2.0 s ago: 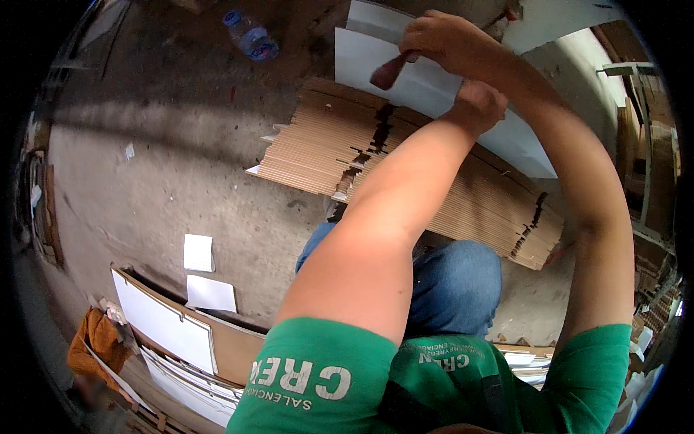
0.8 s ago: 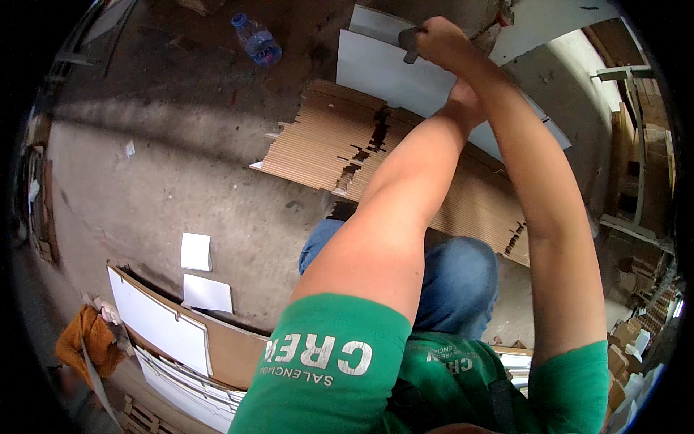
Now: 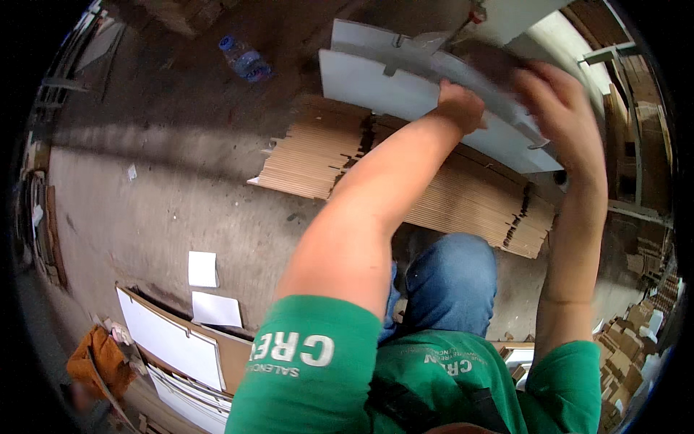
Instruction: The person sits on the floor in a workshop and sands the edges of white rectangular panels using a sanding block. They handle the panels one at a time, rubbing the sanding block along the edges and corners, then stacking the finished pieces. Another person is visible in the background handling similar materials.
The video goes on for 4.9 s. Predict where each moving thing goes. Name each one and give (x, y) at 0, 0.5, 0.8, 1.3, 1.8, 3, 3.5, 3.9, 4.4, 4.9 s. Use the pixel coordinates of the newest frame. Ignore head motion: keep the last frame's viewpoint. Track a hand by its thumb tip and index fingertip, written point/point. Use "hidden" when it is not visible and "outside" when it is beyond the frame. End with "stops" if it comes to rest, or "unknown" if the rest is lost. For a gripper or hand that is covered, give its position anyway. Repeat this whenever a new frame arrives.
dark red folded sandpaper: (493, 65) (562, 194) (558, 194) (573, 182) (533, 155) (545, 158) (531, 139) (552, 145) (556, 124) (542, 119)
white notched cardboard panel: (447, 69) (494, 114) (497, 118) (509, 135) (496, 128) (487, 123) (487, 124) (488, 126) (487, 126) (471, 116)
left hand: (488, 128)/(472, 106) (463, 89)/(471, 68) (466, 91)/(474, 73) (493, 119)/(484, 100) (506, 132)/(494, 119) (507, 128)/(496, 115) (506, 133)/(498, 122) (505, 138)/(498, 129) (507, 138)/(500, 128) (500, 137)/(493, 124)
right hand: (522, 84)/(517, 90) (560, 208)/(556, 203) (558, 208)/(553, 204) (573, 193)/(572, 186) (543, 157)/(539, 154) (548, 155)/(554, 167) (539, 132)/(541, 139) (557, 135)/(559, 147) (558, 113)/(561, 114) (546, 130)/(542, 116)

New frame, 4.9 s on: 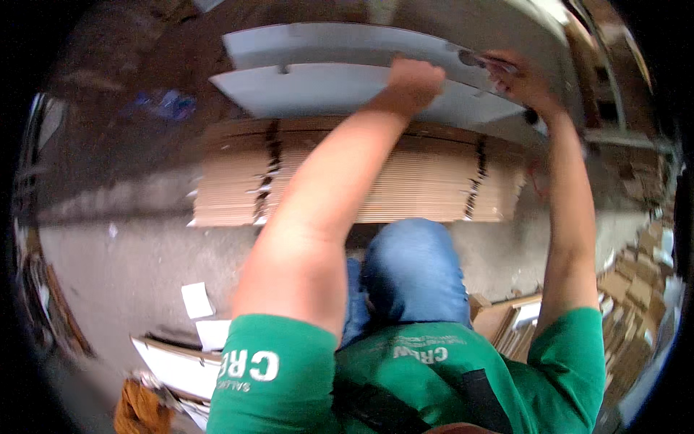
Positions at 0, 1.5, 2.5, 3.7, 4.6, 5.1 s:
dark red folded sandpaper: (483, 61) (265, 86) (287, 73) (282, 63) (542, 124) (501, 67)
white notched cardboard panel: (367, 89) (331, 78) (337, 78) (339, 80) hidden hidden
white notched cardboard panel: (360, 43) (360, 43) (360, 43) (360, 43) (375, 75) (375, 79)
left hand: (439, 93)/(429, 82) (417, 67)/(406, 39) (412, 78)/(409, 46) (409, 87)/(396, 71) (383, 51)/(390, 29) (384, 57)/(391, 35)
right hand: (490, 71)/(483, 57) (294, 56)/(280, 58) (313, 43)/(290, 46) (290, 49)/(290, 45) (549, 136)/(544, 129) (508, 76)/(513, 70)

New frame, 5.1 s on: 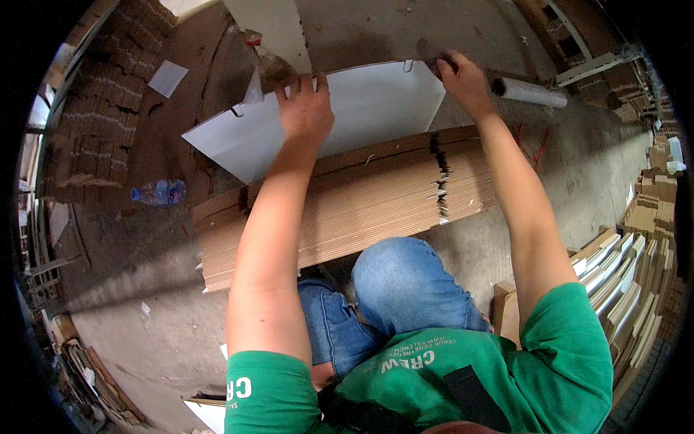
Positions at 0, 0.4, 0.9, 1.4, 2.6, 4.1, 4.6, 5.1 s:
dark red folded sandpaper: (433, 56) (425, 52) (418, 79) (455, 75) (438, 93) (429, 100) (418, 41) (318, 70)
white notched cardboard panel: (338, 111) (340, 119) (344, 126) (335, 127) (330, 132) (298, 144) (299, 149) (287, 143)
left hand: (320, 97)/(318, 74) (336, 97)/(328, 83) (365, 103)/(340, 103) (359, 97)/(341, 97) (361, 99)/(341, 96) (364, 109)/(348, 107) (368, 117)/(351, 113) (350, 111)/(344, 100)
right hand: (441, 63)/(446, 53) (436, 59)/(438, 53) (424, 73)/(423, 70) (463, 77)/(461, 72) (440, 89)/(449, 94) (432, 88)/(443, 87) (415, 34)/(425, 33) (319, 79)/(313, 67)

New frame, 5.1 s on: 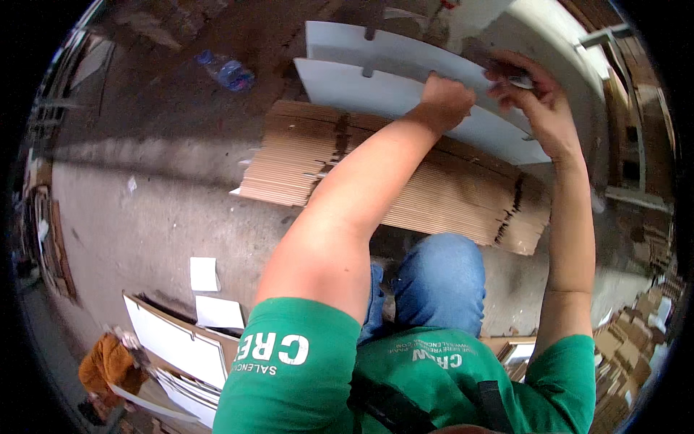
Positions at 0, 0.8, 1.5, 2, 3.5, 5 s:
dark red folded sandpaper: (501, 72) (370, 56) (365, 51) (382, 17) (538, 128) (364, 52)
white notched cardboard panel: (412, 102) (398, 87) (398, 88) (402, 90) hidden hidden
white notched cardboard panel: (410, 59) (410, 59) (410, 59) (410, 59) (402, 93) (401, 89)
left hand: (464, 111)/(462, 99) (465, 80)/(466, 61) (461, 78)/(460, 61) (470, 97)/(461, 70) (469, 90)/(465, 82) (500, 106)/(498, 97)
right hand: (502, 80)/(493, 65) (371, 56)/(375, 53) (369, 57)/(374, 51) (403, 25)/(406, 16) (547, 122)/(545, 118) (364, 56)/(368, 48)

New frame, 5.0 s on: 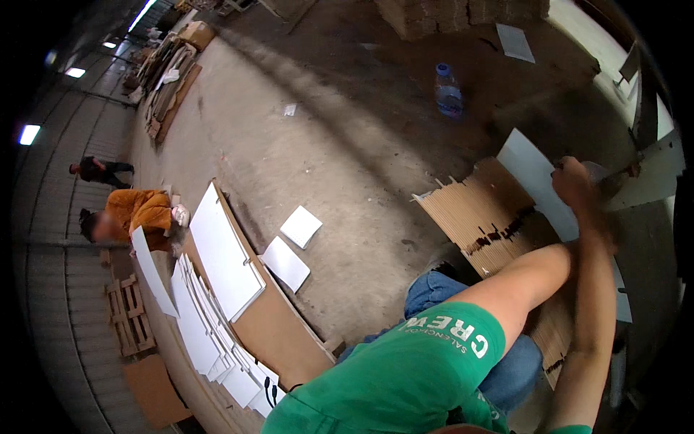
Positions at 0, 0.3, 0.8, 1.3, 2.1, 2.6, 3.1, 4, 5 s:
dark red folded sandpaper: (560, 165) (626, 231) (620, 309) (613, 297) (552, 180) (556, 174) (605, 365) (571, 424) hidden
white notched cardboard panel: (555, 204) (566, 215) (572, 228) (571, 227) (560, 213) (561, 206) hidden hidden hidden
stack of cardboard panels: (518, 255) (518, 255) (518, 255) (518, 255) (518, 255) (518, 255) (529, 265) (559, 232) (551, 229)
left hand: (613, 268)/(616, 259) (604, 256)/(606, 250) (602, 250)/(602, 241) (602, 256)/(603, 245) (604, 261)/(609, 251) (611, 262)/(616, 247) (547, 328)/(587, 271) (562, 287)/(575, 248) (391, 325)/(383, 300)
right hand: (559, 169)/(563, 163) (633, 253)/(632, 239) (627, 307)/(621, 317) (621, 295)/(620, 303) (563, 162)/(570, 170) (571, 151)/(577, 156) (612, 380)/(608, 374) outside/(569, 428) unknown

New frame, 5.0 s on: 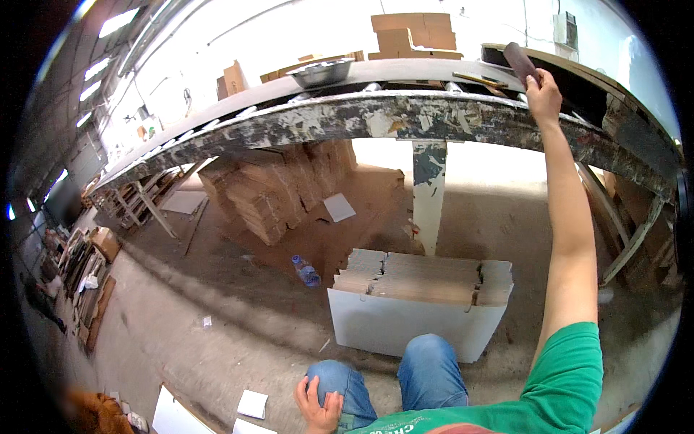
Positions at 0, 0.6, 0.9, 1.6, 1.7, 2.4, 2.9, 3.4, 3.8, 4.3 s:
bunch of white sticker sheets: (253, 404) (253, 404) (253, 404) (253, 404) (253, 404) (253, 404) (254, 379) (293, 345) (386, 297) (418, 319)
left hand: (336, 396)/(318, 380) (362, 388)/(342, 371) (371, 386)/(355, 368) outside outside (286, 414)/(269, 410) (272, 392)/(255, 391) (324, 373)/(314, 361) (350, 335)/(326, 305) (413, 348)/(406, 321)

